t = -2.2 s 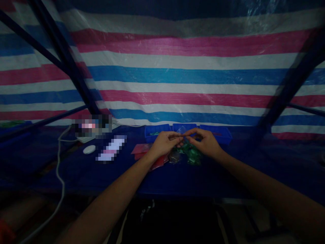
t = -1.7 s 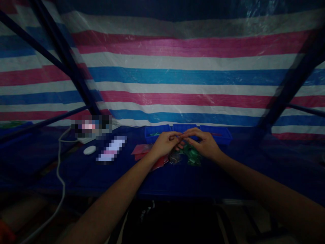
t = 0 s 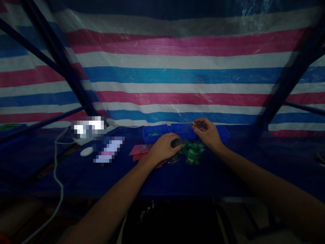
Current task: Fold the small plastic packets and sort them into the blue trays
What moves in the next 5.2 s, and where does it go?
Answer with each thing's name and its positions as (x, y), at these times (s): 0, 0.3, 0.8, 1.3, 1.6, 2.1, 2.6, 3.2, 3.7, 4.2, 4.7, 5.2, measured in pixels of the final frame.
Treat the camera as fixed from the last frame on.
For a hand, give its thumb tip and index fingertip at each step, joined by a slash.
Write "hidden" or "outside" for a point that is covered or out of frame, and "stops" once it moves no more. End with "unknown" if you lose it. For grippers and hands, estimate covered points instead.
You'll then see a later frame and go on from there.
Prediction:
small clear plastic packet: hidden hidden (179, 136) (180, 135) (181, 134) (184, 132) hidden hidden hidden hidden hidden hidden
small clear plastic packet: hidden hidden hidden hidden hidden hidden hidden (179, 140) (179, 133) (181, 134) (181, 135) (180, 137)
left hand: (183, 145)/(183, 141) (183, 147)/(183, 140) (179, 137)/(180, 138) (179, 133)/(181, 135) (179, 137)/(180, 135) (180, 139)/(182, 136) (176, 138)/(182, 136) (173, 139)/(179, 137) (180, 137)/(180, 127) (180, 138)/(177, 127) (180, 137)/(176, 129) (180, 138)/(178, 131)
right hand: (193, 127)/(195, 123) (195, 126)/(193, 122) (186, 135)/(184, 131) (184, 137)/(184, 132) (185, 135)/(184, 133) (187, 132)/(187, 130) (182, 142)/(181, 138) (183, 143)/(180, 141) (186, 136)/(185, 130) (185, 137)/(186, 127) (186, 136)/(186, 128) (184, 140)/(184, 132)

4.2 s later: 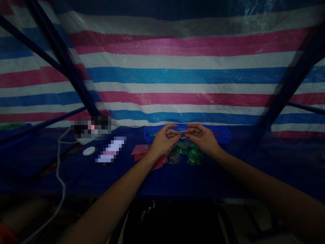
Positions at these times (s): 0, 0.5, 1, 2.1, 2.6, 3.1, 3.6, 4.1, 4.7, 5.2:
left hand: (182, 138)/(178, 128) (181, 137)/(178, 129) (181, 138)/(180, 131) (182, 139)/(181, 132) (182, 137)/(178, 128) (181, 136)/(179, 127) (182, 136)/(182, 130) (180, 141)/(181, 134) (182, 139)/(184, 137) (182, 137)/(183, 136)
right hand: (187, 137)/(187, 127) (188, 136)/(188, 128) (185, 140)/(185, 132) (184, 141)/(185, 133) (185, 139)/(186, 131) (185, 140)/(186, 132) (184, 142)/(185, 135) (184, 144)/(185, 138) (186, 140)/(188, 132) (187, 139)/(188, 133)

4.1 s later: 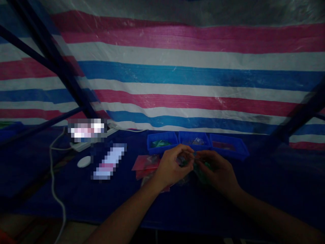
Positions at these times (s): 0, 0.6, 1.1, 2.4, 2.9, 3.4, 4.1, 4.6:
right hand: (197, 164)/(197, 156) (200, 160)/(201, 149) (201, 159)/(201, 150) (199, 150)/(195, 142) (197, 160)/(193, 153) (198, 157)/(196, 152) stops

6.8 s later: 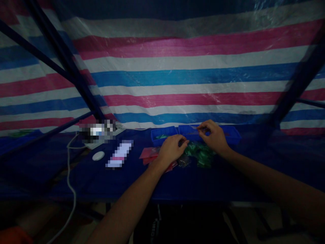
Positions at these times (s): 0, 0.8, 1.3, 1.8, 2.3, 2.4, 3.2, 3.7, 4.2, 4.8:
pink plastic packet: hidden hidden (171, 163) (171, 164) (186, 143) (191, 143) (192, 139) (191, 139) (195, 132) (193, 132)
left hand: (190, 141)/(187, 143) (183, 133)/(180, 141) (182, 133)/(177, 142) (180, 133)/(176, 141) (183, 133)/(189, 140) (188, 137)/(192, 140) (189, 139)/(189, 139) (188, 138)/(187, 137) (192, 142)/(189, 138) (190, 138)/(191, 135)
right hand: (200, 131)/(198, 130) (187, 158)/(180, 150) (184, 175)/(176, 171) (183, 176)/(172, 175) (197, 138)/(194, 137) (199, 136)/(199, 134) (196, 138)/(195, 129) (197, 136)/(197, 130) (198, 135)/(201, 132) (197, 138)/(197, 129)

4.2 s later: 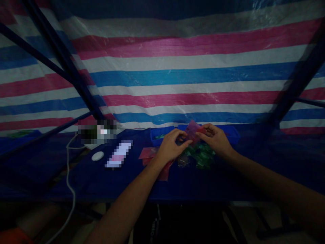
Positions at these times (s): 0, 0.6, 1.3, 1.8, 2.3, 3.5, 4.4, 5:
pink plastic packet: (194, 131) (192, 131) (221, 125) (217, 128) hidden (217, 132) (223, 134) (223, 134)
right hand: (197, 134)/(200, 131) (196, 138)/(196, 128) (224, 123)/(226, 113) (222, 119)/(219, 121) unknown

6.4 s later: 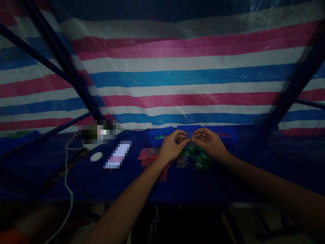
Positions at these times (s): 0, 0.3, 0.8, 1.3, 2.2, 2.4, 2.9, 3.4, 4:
right hand: (194, 141)/(196, 135) (193, 142)/(195, 137) (193, 142)/(195, 138) (193, 143)/(193, 138) (194, 142)/(193, 137) (193, 143)/(192, 139) (194, 144)/(191, 142) (194, 143)/(194, 135) (197, 140)/(195, 141)

